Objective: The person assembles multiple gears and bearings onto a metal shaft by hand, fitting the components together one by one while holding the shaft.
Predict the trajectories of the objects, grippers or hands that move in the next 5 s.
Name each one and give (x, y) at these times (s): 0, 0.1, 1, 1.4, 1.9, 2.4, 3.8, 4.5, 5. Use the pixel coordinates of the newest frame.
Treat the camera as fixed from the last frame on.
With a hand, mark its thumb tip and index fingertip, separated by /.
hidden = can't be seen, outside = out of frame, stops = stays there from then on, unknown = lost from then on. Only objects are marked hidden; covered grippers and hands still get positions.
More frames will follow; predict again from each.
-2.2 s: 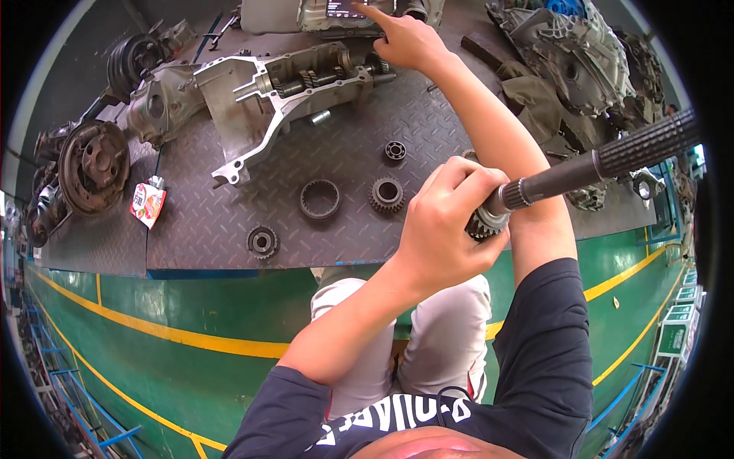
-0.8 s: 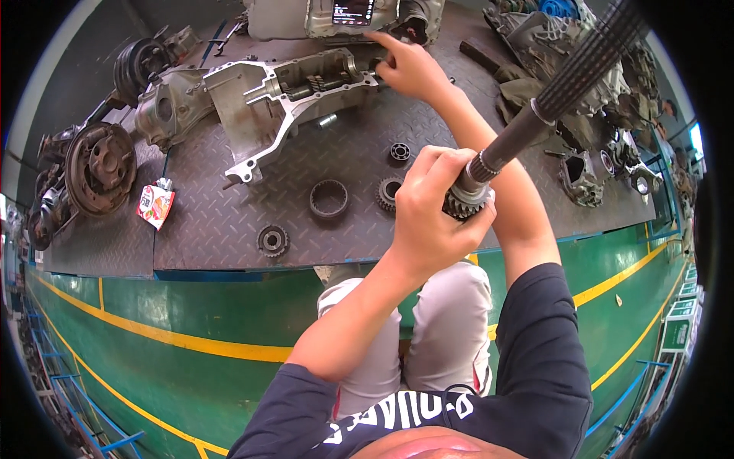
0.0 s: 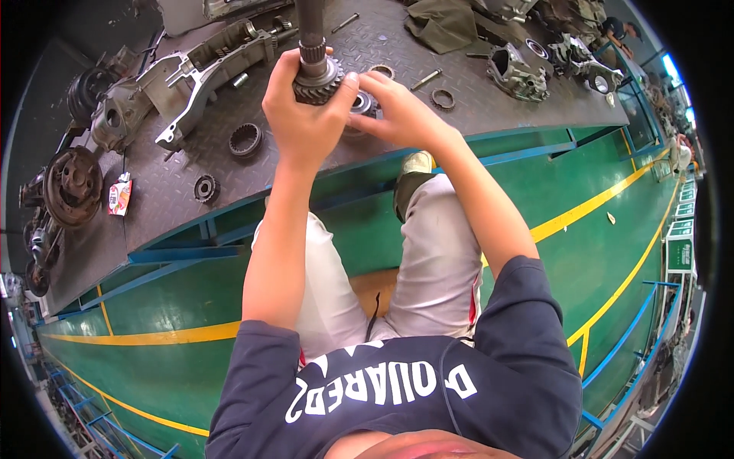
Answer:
large gear and synchronizer cluster: (359, 115) (358, 114) (350, 124) (343, 124) (343, 124) (343, 124) (352, 130) (346, 139) (345, 144)
silver ball bearing: (361, 102) (358, 99) (361, 101) (362, 101) (358, 110) (404, 94) hidden (395, 109) hidden
left hand: (349, 74)/(326, 57) (351, 70)/(327, 54) (298, 55)/(284, 50) (306, 58)/(287, 50) (312, 58)/(290, 47) (313, 60)/(298, 47) (330, 58)/(308, 43) (335, 60)/(319, 49) (322, 57)/(308, 51)
right hand: (351, 123)/(350, 94) (355, 119)/(349, 86) (346, 136)/(348, 98) (361, 98)/(360, 82) (364, 99)/(359, 84) (401, 74)/(400, 67) (375, 139)/(364, 103) (347, 140)/(358, 86) (355, 151)/(365, 101)

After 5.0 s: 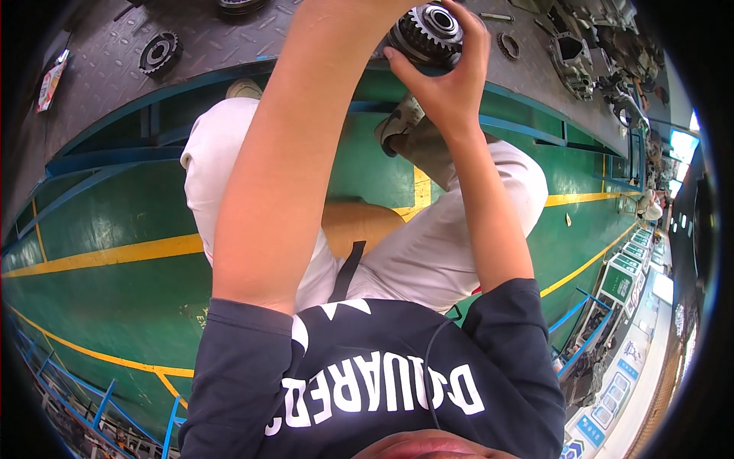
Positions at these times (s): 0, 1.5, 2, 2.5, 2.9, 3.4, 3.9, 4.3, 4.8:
large gear and synchronizer cluster: (429, 34) (469, 16) (467, 10) (453, 8) (439, 10) (424, 9) outside outside outside
right hand: (400, 54)/(450, 4) (438, 24)/(466, 2) (438, 11)/outside (411, 23)/outside (402, 26)/outside (402, 29)/outside (411, 22)/outside (425, 23)/outside (458, 9)/outside

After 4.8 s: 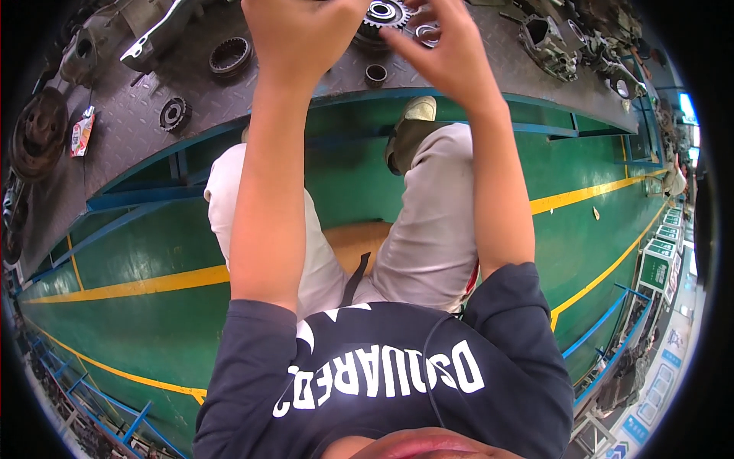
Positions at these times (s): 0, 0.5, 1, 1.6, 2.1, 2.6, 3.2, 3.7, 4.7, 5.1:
large gear and synchronizer cluster: (381, 21) (381, 21) (381, 21) (381, 21) (393, 29) (393, 44) (382, 64) (386, 67) (388, 62) (391, 51)
small dark bearing sleeve: (375, 76) outside outside outside outside outside outside outside outside outside
right hand: (395, 35)/outside (415, 11)/outside unknown

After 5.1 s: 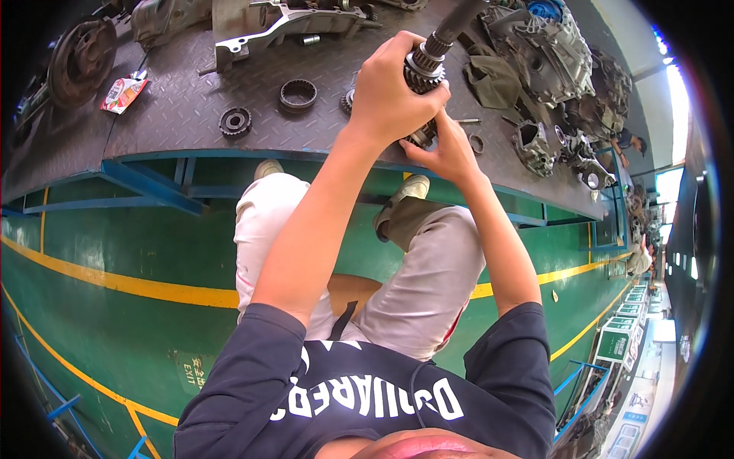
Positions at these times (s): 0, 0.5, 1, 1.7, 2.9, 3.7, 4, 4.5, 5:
long splined gear shaft: (432, 52) (431, 51) (426, 47) (430, 53) (482, 150) (482, 124) (474, 85) (459, 65) (450, 64)
large gear and synchronizer cluster: (421, 134) (424, 128) (425, 120) (456, 104) (612, 209) (641, 152) (637, 54) (496, 27) (468, 41)
small dark bearing sleeve: (427, 61) (426, 60) (420, 58) (424, 62) (473, 149) (472, 126) (462, 91) (450, 73) hidden
left hand: (442, 82)/(424, 54) (443, 81)/(424, 53) (439, 80)/(419, 52) (441, 84)/(427, 58) (464, 158)/(482, 141) (470, 138)/(482, 115) (466, 106)/(466, 82) (458, 89)/(454, 57) (460, 87)/(436, 32)
right hand: (406, 148)/(418, 105) (406, 138)/(434, 110) (402, 127)/(434, 106) (468, 91)/(459, 97) (622, 205)/(611, 197) (613, 143)/(656, 136) unknown

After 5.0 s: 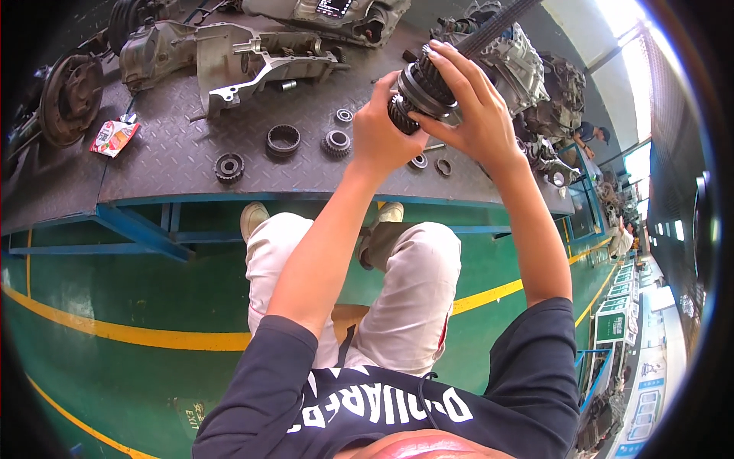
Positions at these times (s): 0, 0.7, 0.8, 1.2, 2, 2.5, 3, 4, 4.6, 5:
long splined gear shaft: (415, 101) (417, 51) (416, 50) (411, 36) (413, 55) (410, 58) (415, 57) (368, 36) (380, 35) (395, 46)
large gear and synchronizer cluster: (431, 85) (425, 78) (427, 77) (414, 70) (402, 77) (406, 82) (407, 77) (364, 64) (373, 64) (385, 73)
silver ball bearing: (419, 161) (419, 161) (419, 161) (419, 161) (419, 161) (419, 161) (419, 161) (419, 161) (406, 152) (414, 111)
left hand: (425, 120)/(402, 75) (413, 109)/(385, 65) (412, 111)/(386, 65) (405, 106)/(384, 64) (410, 114)/(386, 66) (408, 119)/(388, 72) (420, 116)/(382, 66) (390, 98)/(358, 67) (393, 102)/(363, 66) (397, 109)/(369, 69)
right hand: (422, 112)/(432, 56) (415, 93)/(458, 45) (433, 80)/(472, 41) (417, 75)/(445, 41) (545, 108)/(505, 55) (486, 74)/(427, 44) (482, 73)/(425, 51) (505, 101)/(471, 82) (409, 163)/(410, 143) outside

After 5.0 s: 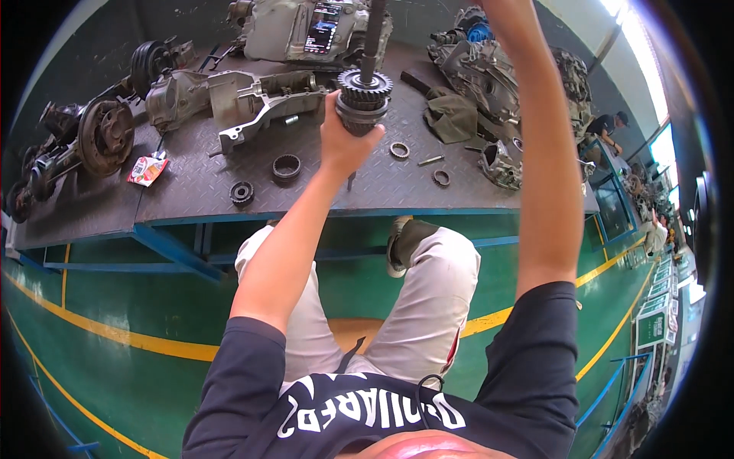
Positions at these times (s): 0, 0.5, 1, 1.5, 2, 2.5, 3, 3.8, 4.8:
long splined gear shaft: (367, 71) (392, 73) (382, 62) (350, 52) (357, 125) (370, 145) (369, 138) (354, 67) (364, 50)
large gear and synchronizer cluster: (364, 96) (385, 99) (375, 97) (347, 93) (357, 111) (383, 111) (381, 100) (357, 99) (365, 97)
silver ball bearing: (410, 130) (398, 56) (379, 75) (347, 65) (359, 68) (373, 73) (389, 79) (346, 77) hidden
small helical gear: hidden hidden hidden (347, 170) (341, 166) (336, 162) (334, 156) outside (379, 76)
left hand: (380, 126)/(350, 95) (397, 125)/(371, 93) (393, 126)/(360, 94) (373, 118)/(347, 91) (390, 120)/(361, 90) (337, 183)/(332, 146) (334, 171)/(328, 151) outside (346, 60)/(345, 41)
right hand: outside (424, 12)/(420, 2) (415, 82)/(380, 78) (379, 111)/(355, 109) (377, 98)/(391, 69) (371, 100)/(404, 75) (366, 100)/(394, 74) (338, 114)/(374, 79) (345, 113)/(397, 77)

